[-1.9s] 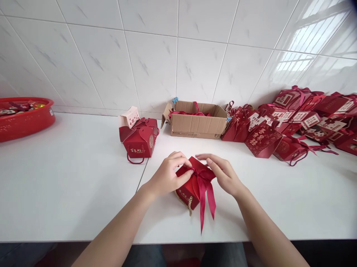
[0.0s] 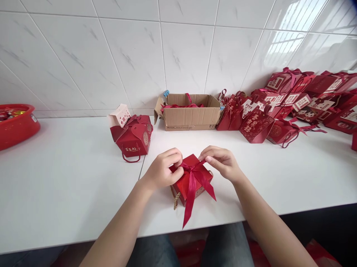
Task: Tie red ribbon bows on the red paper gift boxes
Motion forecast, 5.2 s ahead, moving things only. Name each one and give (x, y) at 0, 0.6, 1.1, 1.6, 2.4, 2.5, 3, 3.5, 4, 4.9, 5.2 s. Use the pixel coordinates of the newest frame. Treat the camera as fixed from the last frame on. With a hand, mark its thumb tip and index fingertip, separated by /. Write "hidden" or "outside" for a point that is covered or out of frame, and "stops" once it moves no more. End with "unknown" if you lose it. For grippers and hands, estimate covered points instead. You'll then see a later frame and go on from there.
red satin ribbon: (194, 173) (192, 173) (192, 174) (193, 175) (197, 173) (197, 173) (198, 173) (198, 174) (195, 175) (193, 172) (188, 160)
left hand: (177, 166)/(173, 171) (177, 166)/(173, 172) (177, 166)/(174, 171) (177, 167)/(173, 171) (197, 172)/(194, 174) (196, 172)/(194, 175) (194, 174)/(193, 177) (194, 175)/(193, 176) (189, 174)/(194, 163) (184, 164)/(183, 164) (176, 155)/(178, 151)
right hand: (205, 158)/(200, 163) (204, 168)/(203, 165) (203, 168)/(191, 171) (207, 172)/(191, 175) (205, 164)/(212, 172) (206, 162)/(212, 170) (208, 163)/(215, 170) (211, 165)/(219, 171) (213, 160)/(209, 164) (206, 166)/(206, 168) (204, 157)/(204, 159)

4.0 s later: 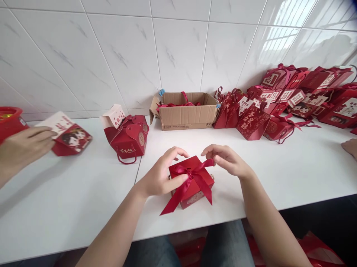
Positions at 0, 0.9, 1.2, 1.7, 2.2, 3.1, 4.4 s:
red gift box with gold rope handles: (191, 183) (189, 183) (189, 178) (188, 170) (186, 164) (189, 154) (182, 150)
red satin ribbon: (191, 175) (190, 172) (184, 160) (187, 156) (184, 154) (183, 136) (181, 142)
left hand: (186, 175)/(190, 163) (180, 164)/(179, 164) (172, 155)/(173, 151) (165, 148)/(162, 155) (158, 147)/(151, 158) (156, 86)/(158, 91) unknown
right hand: (209, 160)/(206, 163) (203, 165)/(203, 167) (200, 156)/(200, 158) (203, 169)/(201, 133) (191, 177)/(198, 133) (205, 143)/(207, 155) (187, 158)/(182, 160)

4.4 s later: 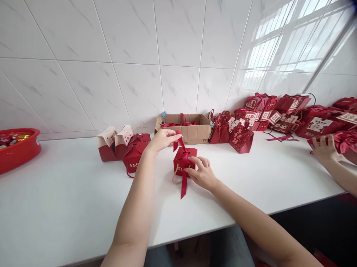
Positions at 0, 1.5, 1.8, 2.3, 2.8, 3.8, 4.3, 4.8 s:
red gift box with gold rope handles: (185, 162) (189, 164) (189, 168) (192, 161) (190, 167) stops
red satin ribbon: (184, 156) (188, 148) (188, 151) (192, 148) (193, 161) (192, 164) stops
right hand: (189, 170)/(185, 171) (201, 119)/(200, 122) (203, 118)/(200, 118) (204, 118)/(203, 123) (197, 155)/(196, 156) (195, 159)/(194, 159) stops

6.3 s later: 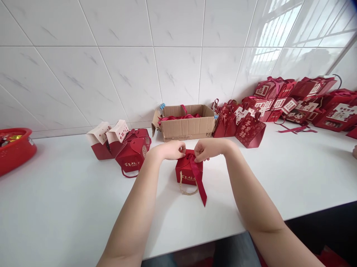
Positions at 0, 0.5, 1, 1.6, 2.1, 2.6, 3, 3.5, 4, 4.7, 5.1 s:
red satin ribbon: (192, 161) (193, 159) (195, 160) (196, 159) (196, 159) (198, 159) (199, 159) (199, 159) (200, 155) (199, 151) (202, 154)
left hand: (185, 157)/(183, 155) (187, 158)/(188, 155) (188, 159)/(187, 158) (190, 159)/(187, 158) (189, 158)/(186, 156) (196, 160)/(195, 157) (196, 162)/(194, 158) (194, 163)/(193, 159) (192, 163)/(191, 159) (195, 159)/(190, 155) (192, 160)/(189, 156)
right hand: (197, 163)/(203, 160) (200, 161)/(204, 159) (203, 160)/(206, 158) (204, 157)/(208, 154) (205, 157)/(208, 154) (205, 157)/(209, 151) (205, 157)/(209, 155) (205, 159)/(209, 158) (205, 154)/(203, 149) (203, 148)/(201, 146) (212, 156)/(211, 152)

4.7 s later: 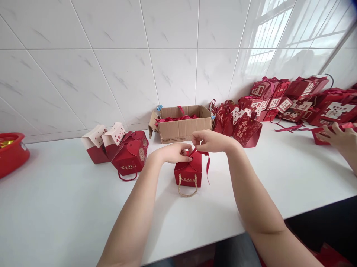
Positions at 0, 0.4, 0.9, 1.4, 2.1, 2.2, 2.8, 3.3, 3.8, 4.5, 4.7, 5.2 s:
red gift box with gold rope handles: (188, 170) (189, 170) (189, 169) (190, 169) (190, 168) (190, 168) (190, 168) (185, 180) (190, 176) (187, 167) stops
red satin ribbon: (196, 152) (199, 156) (199, 159) (197, 164) (190, 146) (187, 144) (190, 146) (183, 152) (186, 153) (192, 148) (195, 154) (197, 160)
left hand: (192, 160)/(188, 157) (190, 162)/(187, 158) (187, 161)/(188, 157) (174, 167)/(174, 169) (186, 141)/(189, 125) (187, 133)/(191, 123) (176, 114)/(174, 113) (175, 111)/(172, 112) (162, 108)/(159, 111) (176, 127)/(171, 117) (181, 154)/(181, 153) (187, 157)/(183, 156)
right hand: (200, 149)/(198, 147) (209, 157)/(208, 153) (211, 160)/(203, 164) (206, 163)/(192, 164) (190, 146)/(192, 151) (188, 141)/(192, 147) (200, 112)/(198, 116) (206, 109)/(204, 113) (220, 102)/(216, 106) (211, 113)/(210, 103) (203, 128)/(200, 120) (192, 159)/(191, 159)

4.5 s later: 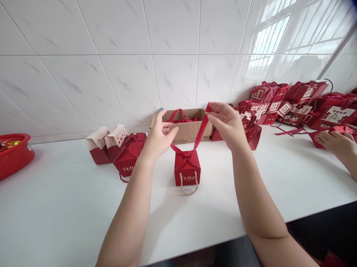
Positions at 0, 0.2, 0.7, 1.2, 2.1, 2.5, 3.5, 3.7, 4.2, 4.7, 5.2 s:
red satin ribbon: (192, 150) (196, 156) (197, 162) (192, 158) (194, 162) (192, 161) (189, 157) (188, 158) (187, 152) (189, 149) (191, 146)
left hand: (177, 130)/(173, 120) (181, 156)/(181, 155) (188, 159)/(183, 158) (183, 159)/(182, 160) (184, 162)/(184, 161) (184, 162)/(183, 160) (184, 159)/(180, 159) (184, 159)/(180, 159) (180, 154)/(179, 152) (182, 151)/(183, 150) (188, 149)/(184, 149)
right hand: (210, 116)/(210, 107) (204, 130)/(201, 123) (192, 161)/(191, 161) (197, 156)/(197, 157) (193, 160)/(191, 159) (194, 160)/(192, 159) (193, 157)/(194, 156) (193, 157)/(192, 156) (194, 150)/(194, 149) (195, 146)/(198, 148) (195, 140)/(197, 141)

